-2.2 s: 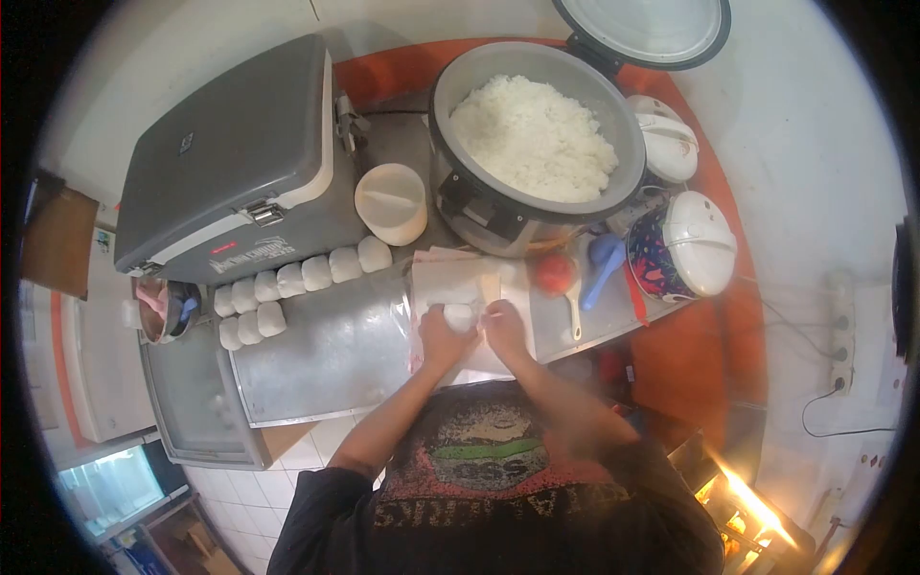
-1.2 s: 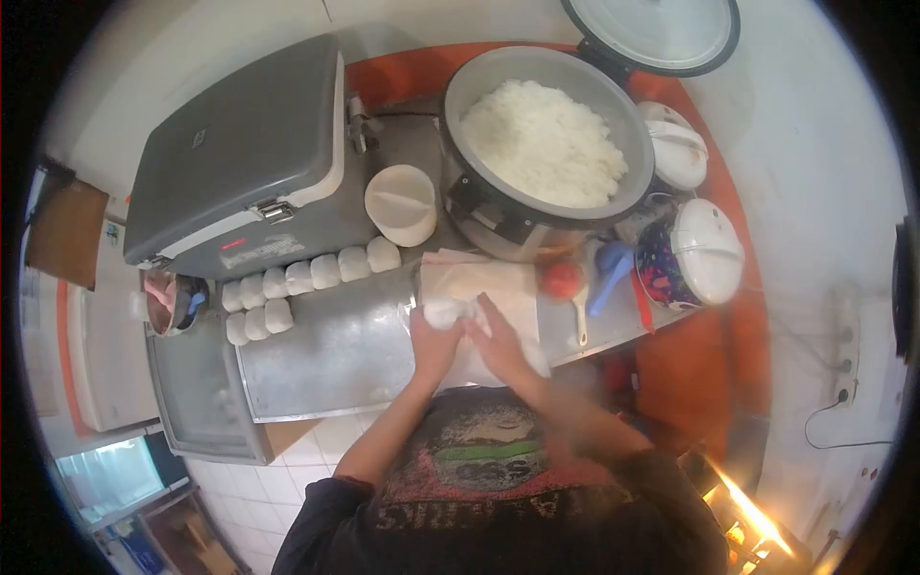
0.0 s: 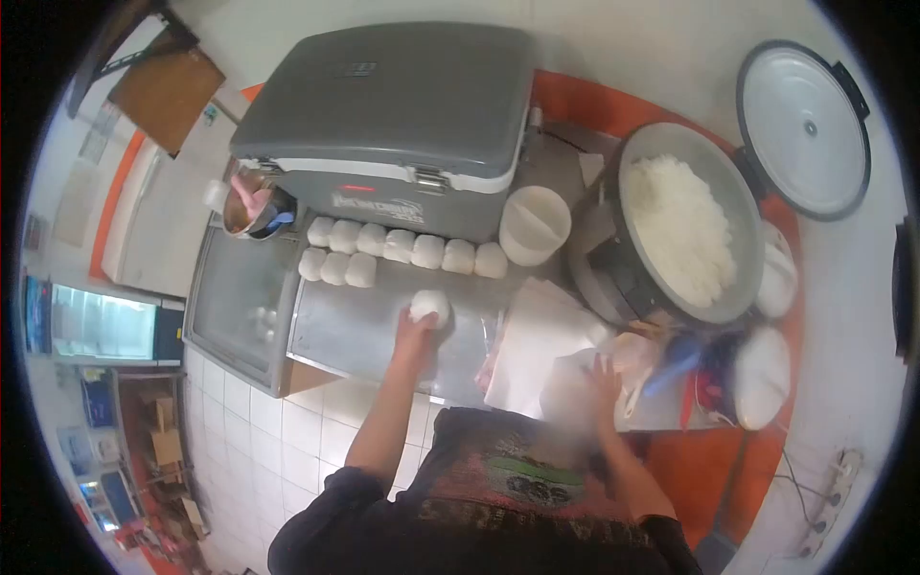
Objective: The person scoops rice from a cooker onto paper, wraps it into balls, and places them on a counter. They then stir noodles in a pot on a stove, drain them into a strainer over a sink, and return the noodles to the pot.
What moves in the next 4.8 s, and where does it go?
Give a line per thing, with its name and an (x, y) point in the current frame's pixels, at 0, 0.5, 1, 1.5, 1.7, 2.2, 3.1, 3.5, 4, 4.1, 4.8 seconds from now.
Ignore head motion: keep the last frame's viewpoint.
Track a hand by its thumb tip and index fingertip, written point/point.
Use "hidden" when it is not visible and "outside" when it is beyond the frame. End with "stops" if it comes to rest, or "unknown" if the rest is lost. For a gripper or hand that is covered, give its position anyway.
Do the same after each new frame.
blue plastic rice scoop: (677, 359) (677, 359) (682, 353) (695, 377) (760, 348) (703, 219) (655, 235) (699, 258) (556, 364) (562, 367) (648, 375)
paper-wrapped rice ball: (430, 308) (391, 275) stops
white paper rice wrapper: (582, 371) (555, 348) (556, 353) (559, 356) (560, 361) (571, 361) (571, 361) (571, 361) (571, 361) (571, 361) (574, 369)
left hand: (432, 315)/(423, 302) (388, 281)/(378, 283) (545, 381)/(556, 349) (518, 364)/(509, 332) (518, 369)/(513, 345) (615, 301)/(605, 240) (633, 300)/(628, 232) (555, 334)/(558, 288) (521, 381)/(544, 326) (519, 381)/(541, 326) (555, 345)/(563, 319)
right hand: (578, 389)/(586, 369) (529, 366)/(550, 336) (652, 361)/(675, 367) (687, 385)/(702, 388) (749, 364)/(766, 361) (726, 234)/(728, 227) (680, 261)/(680, 265) (705, 299)/(701, 302) (571, 394)/(572, 367) (578, 401)/(574, 371) (640, 409)/(660, 386)

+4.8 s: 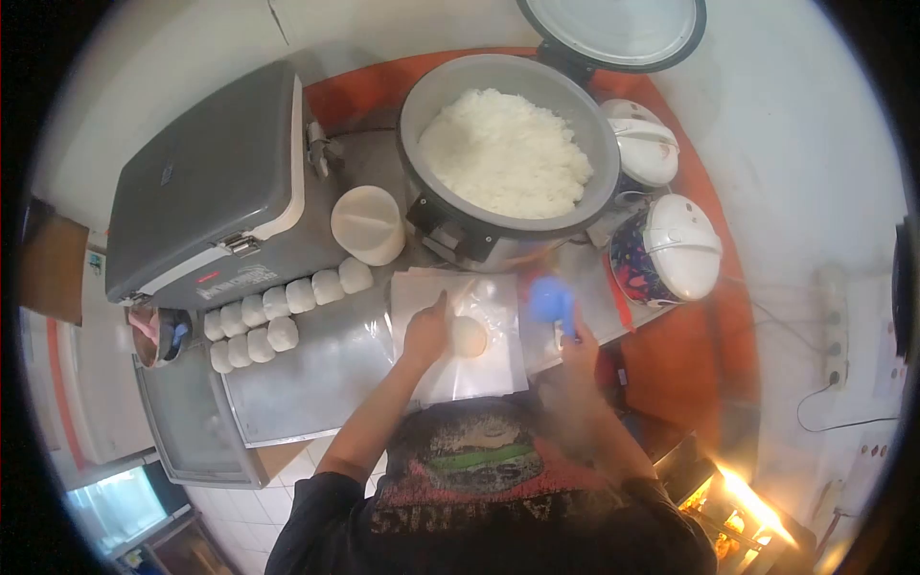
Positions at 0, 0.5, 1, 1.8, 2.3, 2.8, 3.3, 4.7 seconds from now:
blue plastic rice scoop: (552, 303) (578, 261) stops
left hand: (444, 322)/(441, 294) (455, 309)/(455, 304) (429, 343)/(430, 327) (432, 356)/(418, 352) (454, 348)/(449, 332) (443, 330)/(440, 327) (443, 331)/(444, 328) (439, 343)/(442, 331)
right hand: (562, 338)/(569, 307) (549, 295)/(551, 278) (495, 359)/(469, 335) (495, 360)/(475, 342) (479, 355)/(479, 345) (496, 324)/(496, 320) (485, 328)/(485, 325) (441, 336)/(470, 312)

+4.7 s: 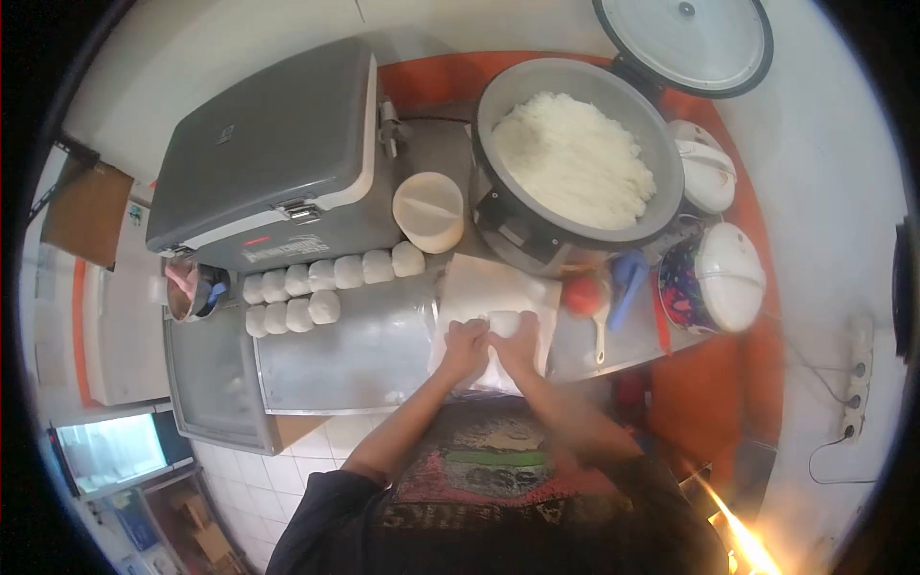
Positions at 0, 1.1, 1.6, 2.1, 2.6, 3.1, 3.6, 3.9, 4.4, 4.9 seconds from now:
blue plastic rice scoop: (628, 277) (630, 273) (644, 273) (633, 103) (559, 127) (537, 170) (519, 146) (531, 165) (580, 178) (503, 331)
white paper rice wrapper: (502, 325) (349, 304) stops
left hand: (483, 339)/(488, 327) (347, 307)/(344, 308) (370, 316)/(360, 315) (518, 247)/(493, 195) (528, 240)/(503, 185) (530, 241)/(497, 184) (523, 242)/(496, 183) (525, 242)/(496, 186) (487, 305)/(475, 260) (482, 366)/(477, 303)
right hand: (488, 331)/(519, 312) (615, 294)/(637, 293) (636, 290)/(654, 289) (645, 125)/(653, 110) (574, 146)/(578, 143) (557, 193)/(562, 201) (540, 169)/(547, 174) (548, 185)/(555, 193) (587, 223)/(586, 223) (526, 360)/(516, 331)

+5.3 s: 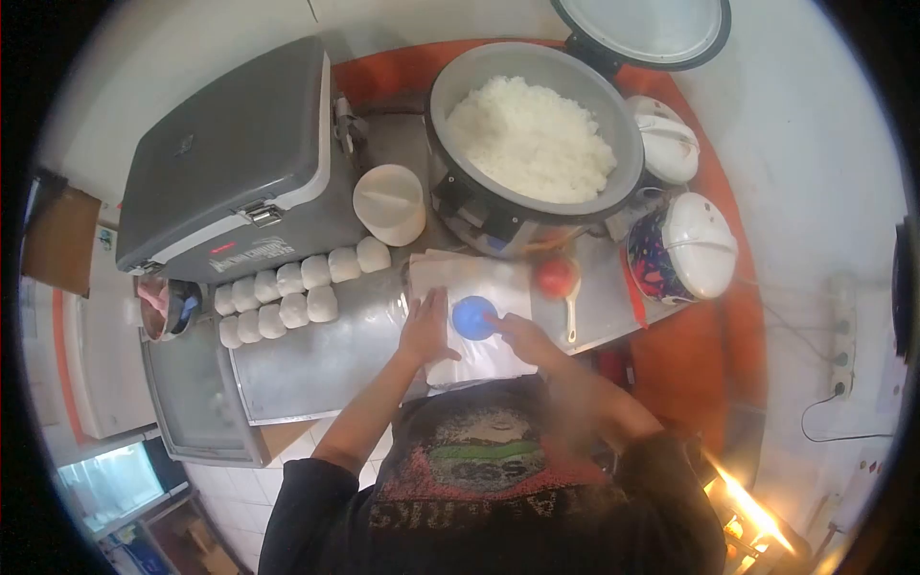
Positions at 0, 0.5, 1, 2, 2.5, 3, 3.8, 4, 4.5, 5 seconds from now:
blue plastic rice scoop: (476, 319) (543, 289) (604, 270) stops
white paper rice wrapper: (474, 321) (474, 321) (476, 319) (465, 327) (466, 324) (475, 317) (470, 320) (472, 316) (472, 313) (460, 305)
left hand: (456, 357)/(441, 290) (433, 304)/(438, 276) (460, 287)/(458, 279) (431, 335)/(423, 331) (451, 331)/(447, 324) (453, 310)/(450, 307) (447, 337)/(449, 327) (442, 331)/(448, 324) (450, 331)/(448, 325) (452, 332)/(452, 316)
right hand: (503, 341)/(482, 317) (551, 328)/(564, 297) (582, 293)/(587, 276) (500, 349)/(479, 324) (486, 339)/(486, 329) (502, 304)/(498, 303) (502, 327)/(492, 311) (506, 324)/(495, 305) (488, 306)/(495, 304) (451, 320)/(471, 291)

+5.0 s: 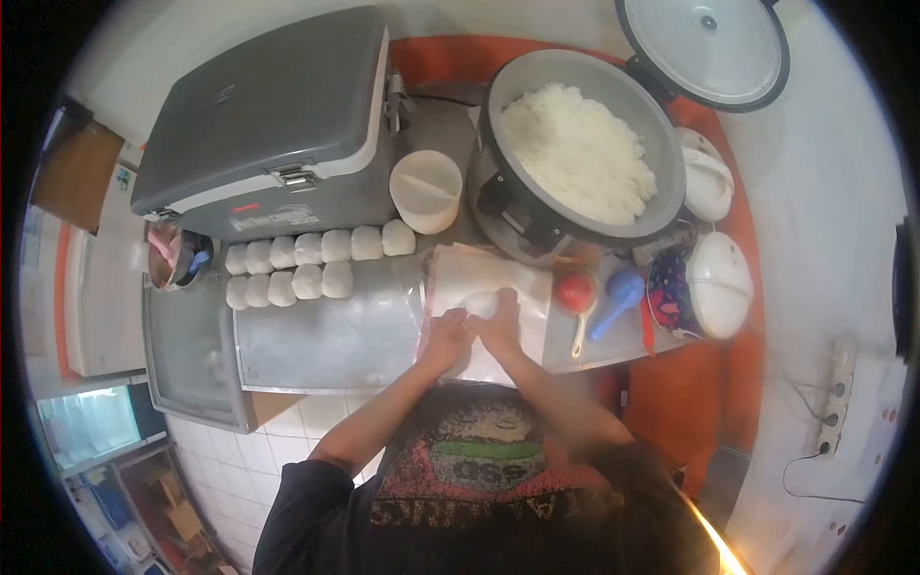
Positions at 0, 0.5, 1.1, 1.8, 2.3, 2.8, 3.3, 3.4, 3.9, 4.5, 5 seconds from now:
blue plastic rice scoop: (622, 293) (622, 293) (623, 286) (703, 173) (639, 174) (587, 202) (571, 137) (594, 143) (489, 325) (497, 305) (613, 298)
white paper rice wrapper: (482, 305) (438, 287) (364, 278) stops
left hand: (468, 330)/(470, 314) (434, 308)/(426, 290) (363, 279)/(361, 282) (464, 269)/(451, 249) (526, 207)/(524, 167) (528, 208)/(522, 171) (509, 240)/(486, 198) (482, 266)/(469, 230) (456, 345)/(469, 279) (450, 301)/(462, 267) (482, 278)/(484, 261)
right hand: (470, 318)/(494, 292) (423, 290)/(444, 265) (608, 298)/(630, 305) (706, 199)/(720, 184) (662, 173)/(662, 170) (614, 202)/(605, 197) (587, 166)/(585, 169) (608, 181)/(604, 182) (510, 347)/(511, 325) (516, 341)/(526, 302) (609, 317)/(627, 299)

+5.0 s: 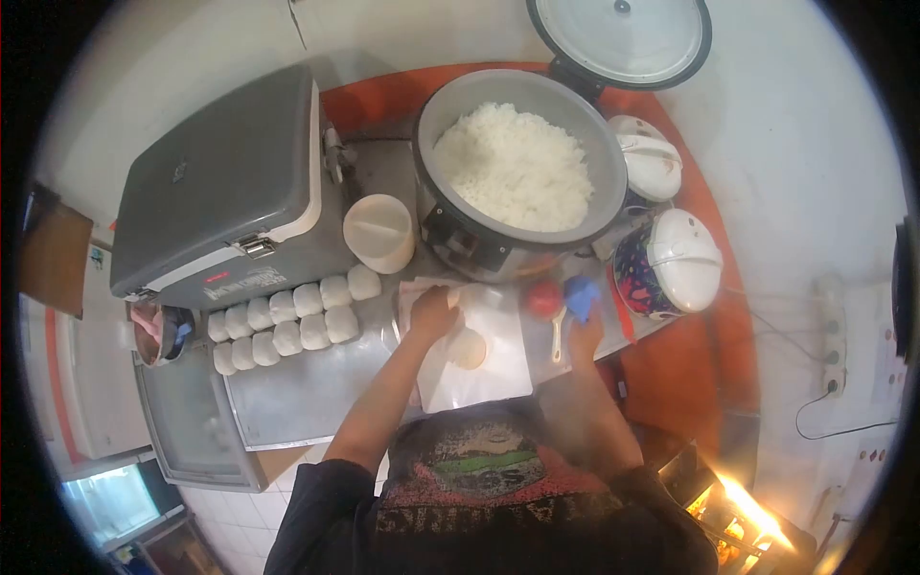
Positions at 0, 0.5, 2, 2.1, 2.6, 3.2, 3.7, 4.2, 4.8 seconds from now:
white paper rice wrapper: (470, 346) (469, 358) (470, 350) (471, 350) (462, 345) (466, 349) (466, 342) (452, 337) (385, 335)
left hand: (449, 305)/(447, 289) (454, 364)/(457, 358) (462, 358)/(459, 351) (456, 355)/(454, 349) (437, 339)/(440, 339) (438, 362)/(441, 353) (440, 340)/(439, 336) (439, 357)/(439, 348) (392, 348)/(380, 337)
right hand: (580, 317)/(594, 296) (478, 350)/(461, 322) (480, 352)/(483, 350) (486, 348)/(490, 347) (485, 334)/(485, 328) (497, 355)/(489, 345) (485, 328)/(487, 322) (441, 348)/(464, 327) (384, 335)/(403, 307)

